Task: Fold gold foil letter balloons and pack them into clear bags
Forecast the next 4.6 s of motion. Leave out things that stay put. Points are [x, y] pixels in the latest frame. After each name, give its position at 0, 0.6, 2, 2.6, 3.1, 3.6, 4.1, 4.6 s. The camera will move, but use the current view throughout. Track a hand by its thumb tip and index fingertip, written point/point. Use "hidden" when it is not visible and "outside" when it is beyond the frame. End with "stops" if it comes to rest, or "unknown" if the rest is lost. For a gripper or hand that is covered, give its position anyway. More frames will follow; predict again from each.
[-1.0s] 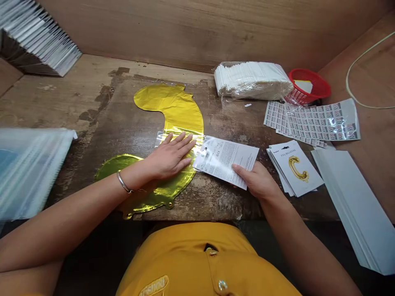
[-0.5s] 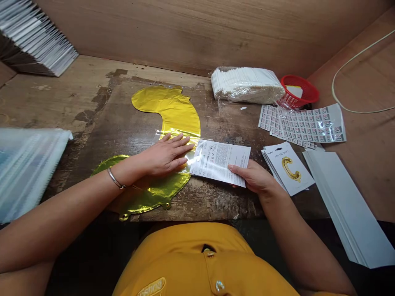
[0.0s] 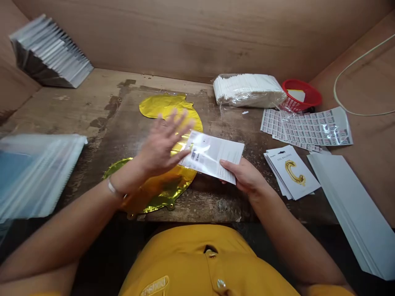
white printed packaging card: [213, 156] [204, 170] [181, 162] [182, 155] [180, 157] [179, 155] [181, 156] [184, 157]
clear plastic bag: [199, 151] [189, 155] [182, 168] [183, 159] [181, 160] [180, 159] [182, 159] [184, 159]
thin white straw: hidden hidden hidden hidden [222, 165] [208, 169] [204, 169] hidden
left hand: [189, 150]/[189, 126] [194, 163]/[188, 158] [169, 165]/[160, 167] [190, 175]/[188, 152] [191, 171]/[187, 156] [195, 165]/[184, 165] unknown
right hand: [219, 162]/[217, 159] [224, 185]/[226, 192] [199, 170]/[207, 178] [223, 96]/[226, 97] [238, 174]/[238, 175] [215, 174]/[216, 179] [205, 172]/[204, 167] [205, 168]/[204, 169]

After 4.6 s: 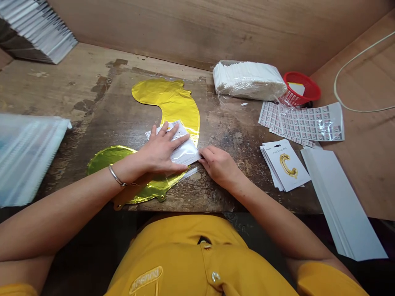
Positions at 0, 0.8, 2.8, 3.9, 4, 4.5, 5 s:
white printed packaging card: [179, 146] [175, 145] [178, 150] [186, 143] [185, 139] outside outside
clear plastic bag: [179, 149] [176, 147] [178, 150] [186, 143] [185, 139] outside outside
left hand: [186, 168]/[189, 136] [160, 180]/[170, 172] [180, 176]/[179, 172] [174, 151]/[170, 131] [172, 152]/[166, 130] outside outside/[11, 11]
right hand: [201, 159]/[199, 159] [176, 177]/[176, 180] unknown

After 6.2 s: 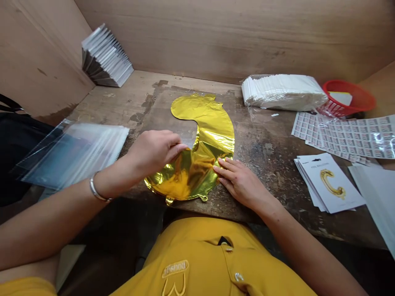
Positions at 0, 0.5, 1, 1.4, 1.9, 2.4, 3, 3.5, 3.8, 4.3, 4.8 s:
gold foil letter balloon: [211, 148] [208, 153] [224, 146] [227, 155] [218, 147] [212, 146] [206, 142] [206, 134] [205, 133] [207, 142] [206, 141]
left hand: [184, 151]/[175, 153] [184, 143]/[197, 146] unknown
right hand: [219, 177]/[213, 168] [208, 192]/[217, 155] [245, 172]/[236, 161] [242, 200]/[232, 198] [226, 127]/[225, 131] [209, 123]/[210, 126] [203, 139]/[199, 127] [200, 158]/[199, 141] [207, 157]/[208, 140] [223, 186]/[223, 162] [230, 165]/[221, 146]

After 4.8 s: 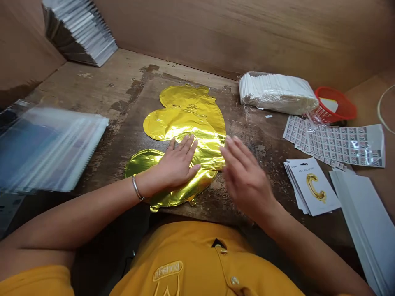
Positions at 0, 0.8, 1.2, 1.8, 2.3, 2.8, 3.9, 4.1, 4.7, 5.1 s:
gold foil letter balloon: [199, 138] [195, 132] [193, 118] [204, 146] [193, 151] [187, 139] [183, 141] [183, 141] [192, 140] [203, 165]
left hand: [200, 165]/[198, 143] [168, 126]/[154, 120] [167, 89]/[167, 92] [197, 181]/[195, 184] [193, 181]/[202, 165] [166, 141]/[155, 123] [181, 137]/[181, 120] [176, 132]/[175, 113] [185, 148]/[185, 129] [192, 175]/[190, 176]
right hand: [224, 169]/[216, 147] [200, 158]/[191, 146] [205, 154]/[196, 138] [236, 180]/[236, 157] [222, 170]/[210, 167] [210, 145]/[214, 153] [192, 158]/[190, 139] [191, 158]/[189, 139] [209, 155]/[200, 147] [215, 192]/[203, 173]

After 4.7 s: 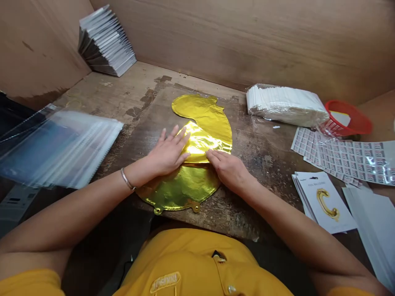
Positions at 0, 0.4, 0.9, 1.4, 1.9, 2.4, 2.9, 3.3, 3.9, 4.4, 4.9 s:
gold foil letter balloon: [197, 146] [207, 172] [209, 161] [205, 159] [203, 159] [203, 156] [210, 173] [211, 177] [211, 170] [211, 172] [218, 168]
left hand: [191, 154]/[192, 135] [197, 181]/[194, 182] [188, 165]/[185, 167] [189, 166]/[194, 163] [196, 177]/[205, 174] [189, 171]/[192, 171] [218, 197]/[214, 192] [194, 191]/[209, 184] [199, 173]/[199, 166] [196, 177]/[210, 170] [208, 165]/[212, 164]
right hand: [214, 162]/[205, 153] [219, 199]/[208, 180] [221, 170]/[222, 178] [218, 166]/[221, 172] [214, 171]/[210, 160] [210, 174]/[206, 165] [218, 185]/[214, 185] [227, 191]/[216, 186] [221, 174]/[223, 178] [217, 181]/[212, 169] [240, 179]/[229, 176]

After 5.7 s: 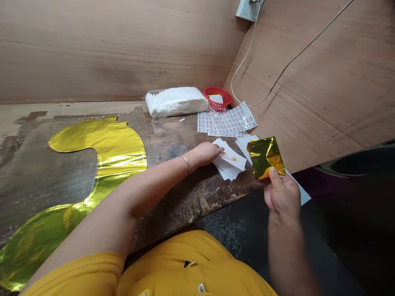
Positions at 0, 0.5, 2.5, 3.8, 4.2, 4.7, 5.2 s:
gold foil letter balloon: [266, 158] [157, 165] hidden hidden hidden hidden hidden
white printed packaging card: [230, 155] [110, 176] [92, 210] [111, 180] [166, 151] [161, 173] [157, 174]
left hand: [219, 153]/[220, 154] [91, 180]/[101, 178] [47, 204]/[91, 187] unknown
right hand: [271, 166]/[267, 166] [164, 166]/[169, 174] [118, 204]/[102, 196] [114, 179]/[123, 176] [169, 151]/[172, 148] [167, 172]/[170, 174] [166, 175]/[173, 181]

